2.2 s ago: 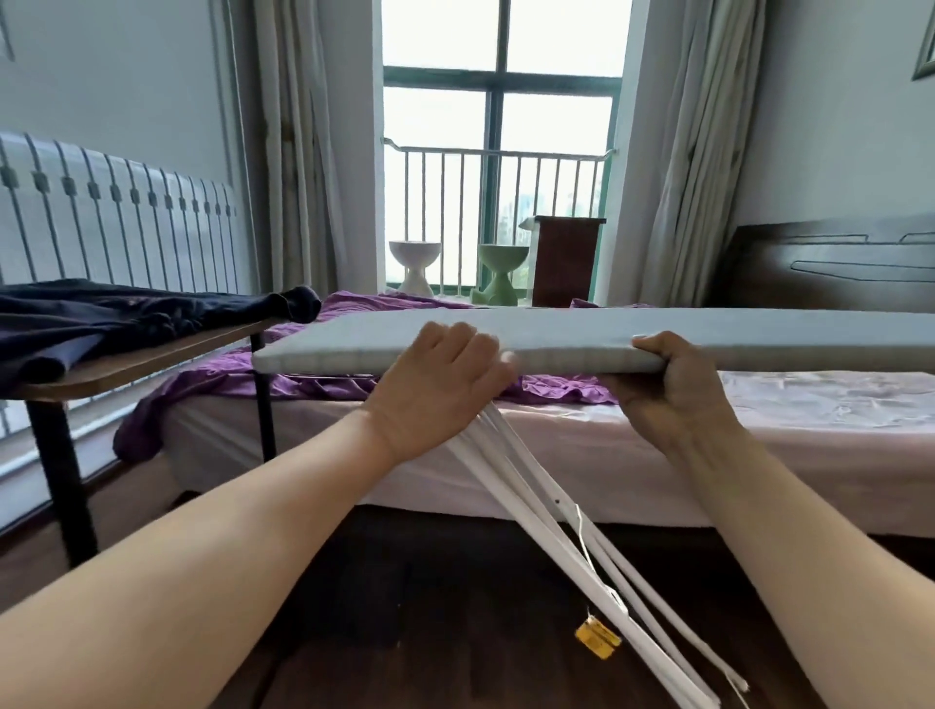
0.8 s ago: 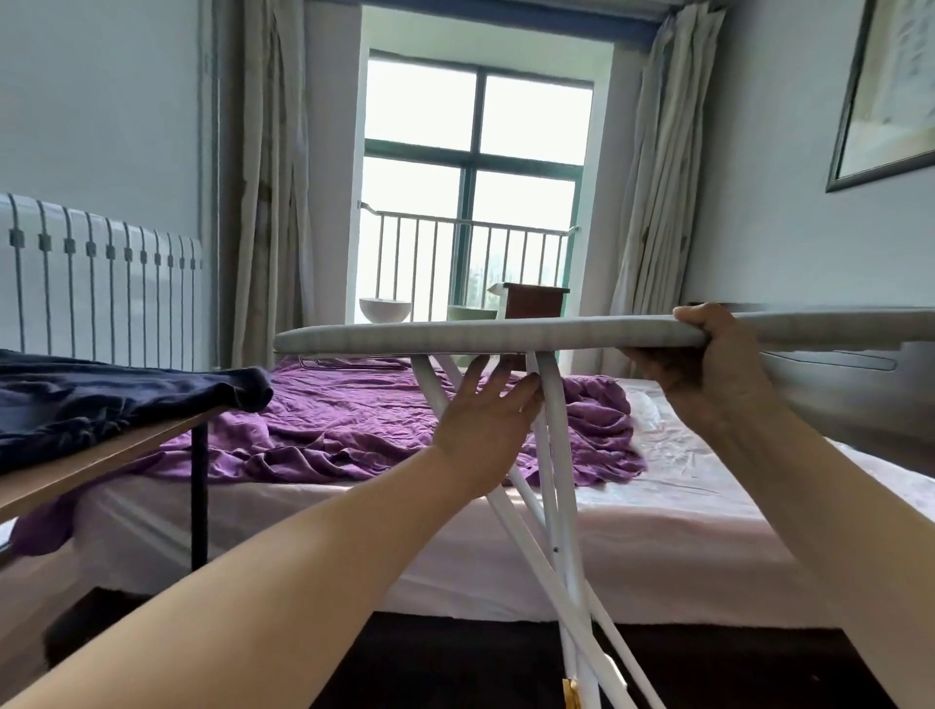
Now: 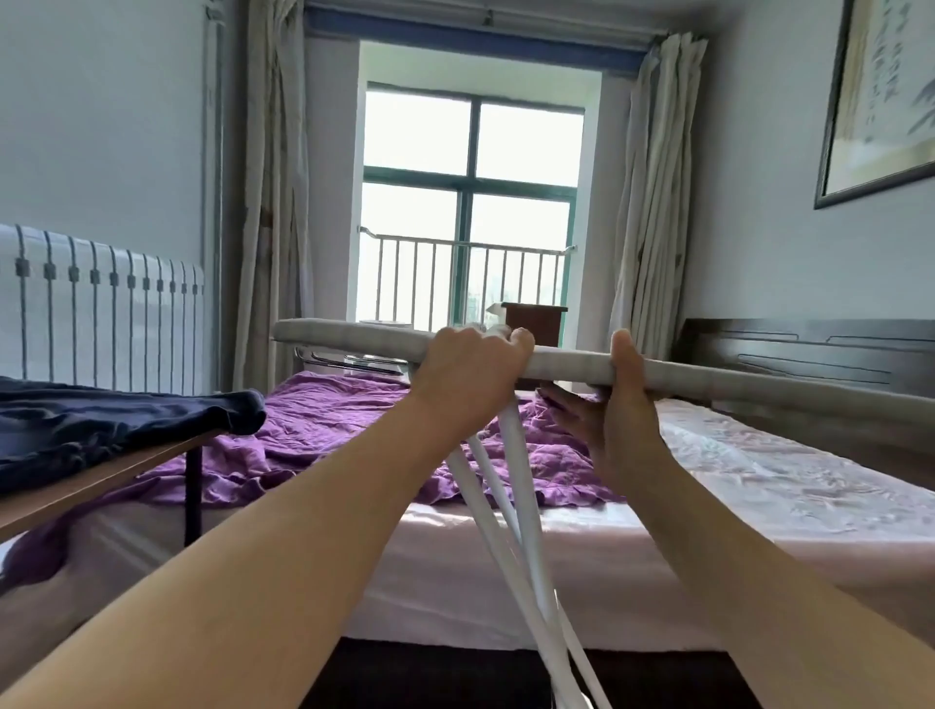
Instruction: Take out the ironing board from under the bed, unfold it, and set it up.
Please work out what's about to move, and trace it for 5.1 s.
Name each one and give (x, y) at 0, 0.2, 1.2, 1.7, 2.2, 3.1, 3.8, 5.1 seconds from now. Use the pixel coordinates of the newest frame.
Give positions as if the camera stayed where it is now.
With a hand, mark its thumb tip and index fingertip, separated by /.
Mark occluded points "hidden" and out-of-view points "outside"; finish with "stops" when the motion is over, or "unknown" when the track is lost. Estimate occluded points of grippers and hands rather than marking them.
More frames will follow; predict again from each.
grey ironing board with white legs: (592, 368) (579, 373) (573, 351) (565, 340) (560, 339) (533, 340) (574, 328) (651, 342)
left hand: (483, 377)/(495, 356) (468, 395)/(484, 374) (478, 443)/(502, 391) (483, 361)/(505, 332) (455, 342)/(472, 337) (417, 349)/(438, 337) (446, 345)/(464, 322) (563, 318)/(586, 298)
right hand: (609, 336)/(585, 354) (585, 354)/(575, 364) (563, 318)/(555, 334) (581, 309)/(566, 329) (574, 301)/(548, 330) (521, 306)/(486, 341) (591, 302)/(557, 323) (690, 324)/(672, 345)

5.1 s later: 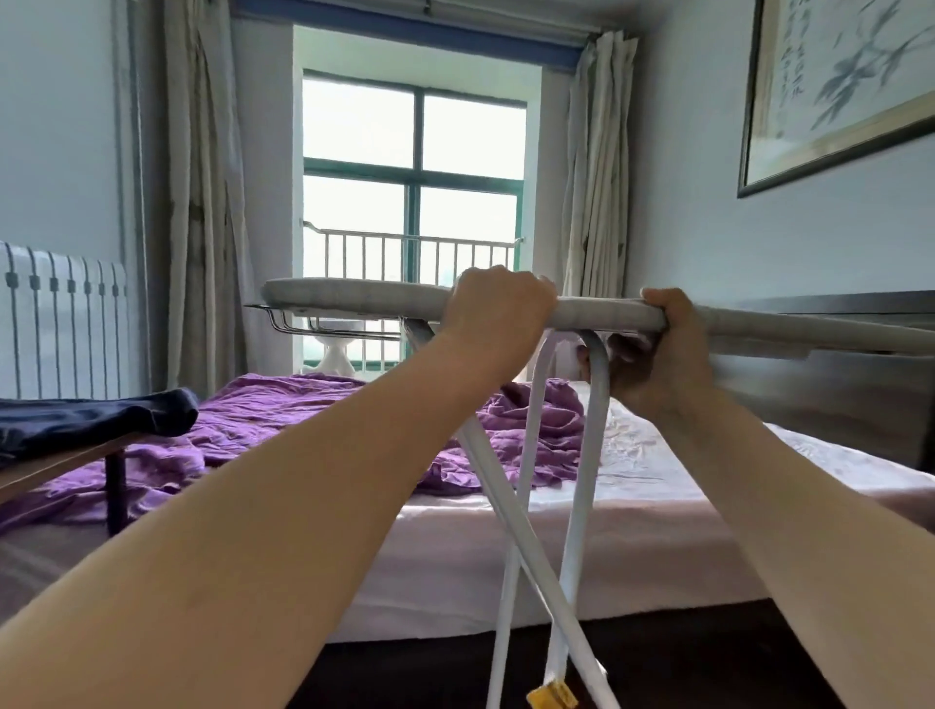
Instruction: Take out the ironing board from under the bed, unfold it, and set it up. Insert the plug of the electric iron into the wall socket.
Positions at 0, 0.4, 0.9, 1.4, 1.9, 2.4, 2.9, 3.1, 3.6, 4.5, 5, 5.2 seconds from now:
grey ironing board with white legs: (599, 316) (620, 343) (573, 338) (560, 393) (562, 402) (561, 398) (560, 400) (575, 406) stops
left hand: (511, 289)/(533, 269) (534, 324)/(557, 307) (477, 327)/(491, 310) (423, 436)/(445, 421) (424, 437)/(449, 408) (479, 427)/(461, 392) (481, 431)/(447, 419) (461, 390)/(438, 388) (441, 293)/(424, 312) outside outside outside
right hand: (634, 292)/(619, 314) (698, 329)/(706, 354) (652, 311)/(627, 336) (634, 380)/(626, 393) (666, 396)/(663, 432) (541, 407)/(548, 394) (515, 405)/(526, 401) (487, 372)/(501, 370) (472, 290)/(488, 289) outside outside outside

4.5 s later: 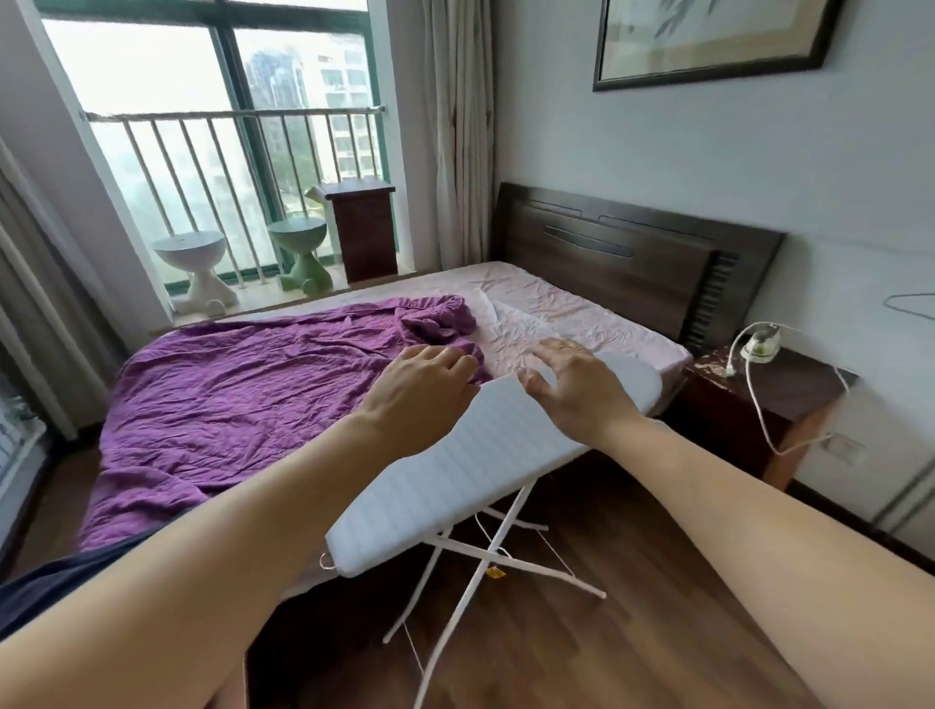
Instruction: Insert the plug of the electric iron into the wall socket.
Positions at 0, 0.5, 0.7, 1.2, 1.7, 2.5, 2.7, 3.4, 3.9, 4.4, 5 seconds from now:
white plug of the iron's cord: (729, 370) (729, 370) (729, 370) (729, 370) (729, 370) (732, 372) (727, 381) (763, 332) (860, 368) (873, 429) (847, 462)
left hand: (476, 384)/(458, 384) (663, 384)/(665, 360) (733, 361)/(729, 348) (800, 328)/(797, 323) (775, 303)/(773, 303) (735, 332)/(729, 337) (730, 334)/(726, 339) (759, 315)/(756, 320) (834, 362)/(837, 362) (854, 423)/(859, 426) (840, 456)/(843, 459)
right hand: (521, 367)/(530, 344) (692, 388)/(709, 368) (769, 369)/(785, 354) (833, 331)/(848, 321) (807, 305)/(813, 298) (741, 354)/(733, 353) (735, 361)/(731, 363) (778, 323)/(778, 326) (862, 360)/(856, 369) (864, 430)/(857, 433) (843, 460)/(830, 467)

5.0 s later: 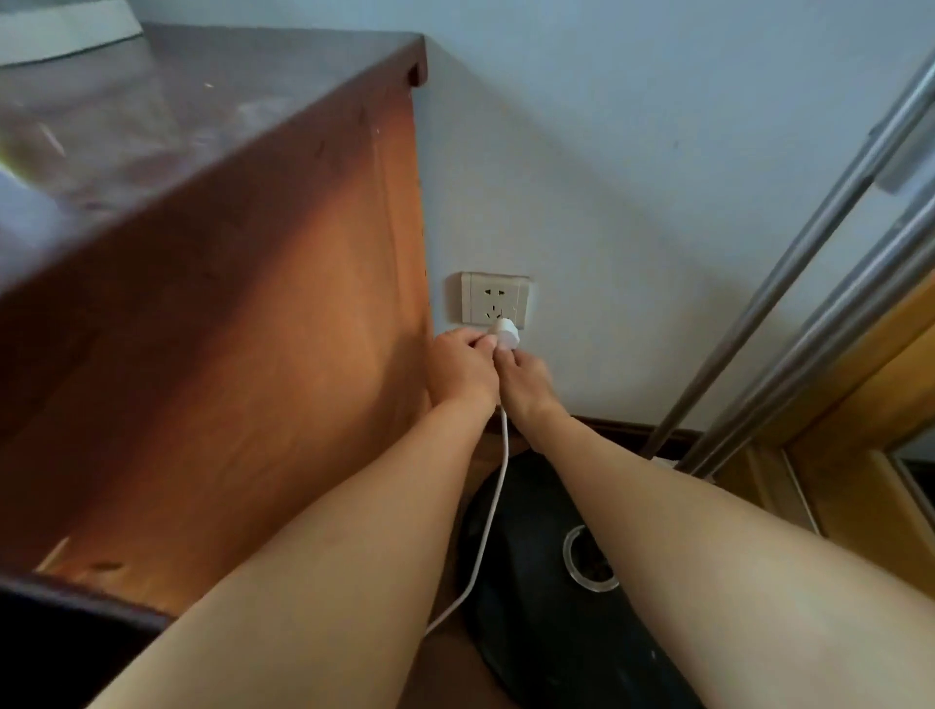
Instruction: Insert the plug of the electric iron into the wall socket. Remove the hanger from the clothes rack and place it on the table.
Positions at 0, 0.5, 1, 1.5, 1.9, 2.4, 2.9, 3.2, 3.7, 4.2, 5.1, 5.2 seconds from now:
white plug of the iron's cord: (505, 332) (495, 328) (495, 329) (493, 327) (493, 324) (495, 317) (496, 308) (497, 306) (499, 303) stops
left hand: (489, 337)/(498, 339) (480, 336)/(491, 336) (480, 330)/(499, 340) (477, 328)/(496, 341) (479, 327)/(495, 338) (486, 321)/(504, 333) (479, 303)/(505, 314) (468, 248)/(483, 277) outside unknown
right hand: (500, 340)/(482, 371) (489, 338)/(479, 362) (481, 347)/(477, 359) (481, 346)/(474, 361) (484, 345)/(480, 361) (493, 317)/(485, 344) (491, 309)/(483, 325) (498, 267)/(494, 301) outside/(510, 63) unknown

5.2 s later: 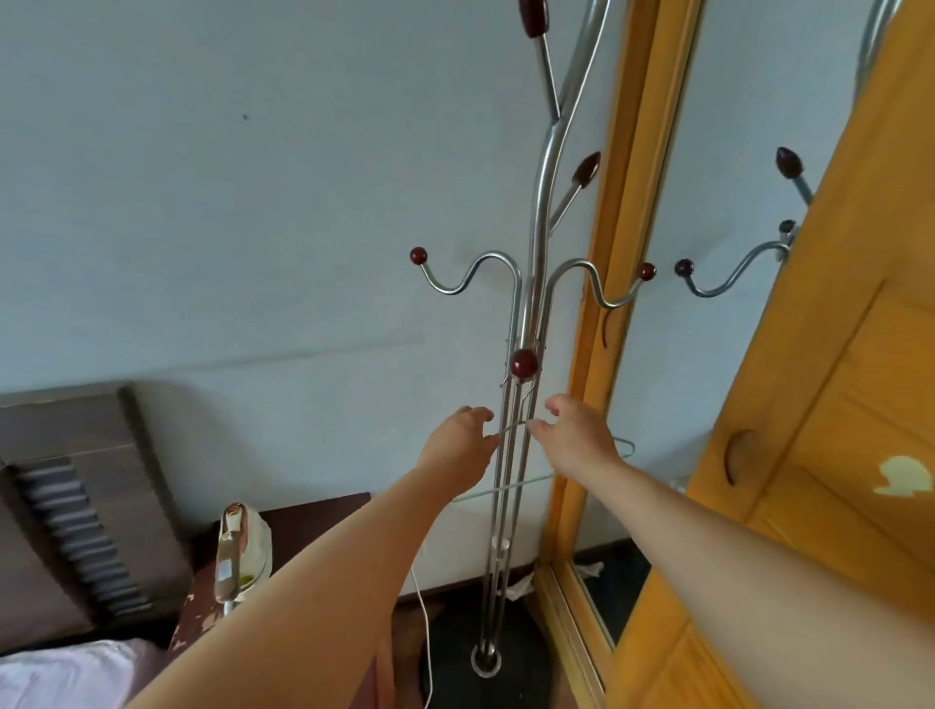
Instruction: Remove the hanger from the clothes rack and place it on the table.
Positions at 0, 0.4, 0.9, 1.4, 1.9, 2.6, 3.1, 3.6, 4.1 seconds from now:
pale green wire hanger: (516, 453) (501, 438) (497, 443) (248, 585) hidden hidden hidden hidden hidden
left hand: (497, 430)/(488, 410) (498, 401)/(508, 407) (510, 418)/(524, 419) outside/(118, 699) unknown
right hand: (531, 414)/(543, 400) (515, 394)/(521, 412) (541, 411)/(544, 428) (131, 702)/outside unknown

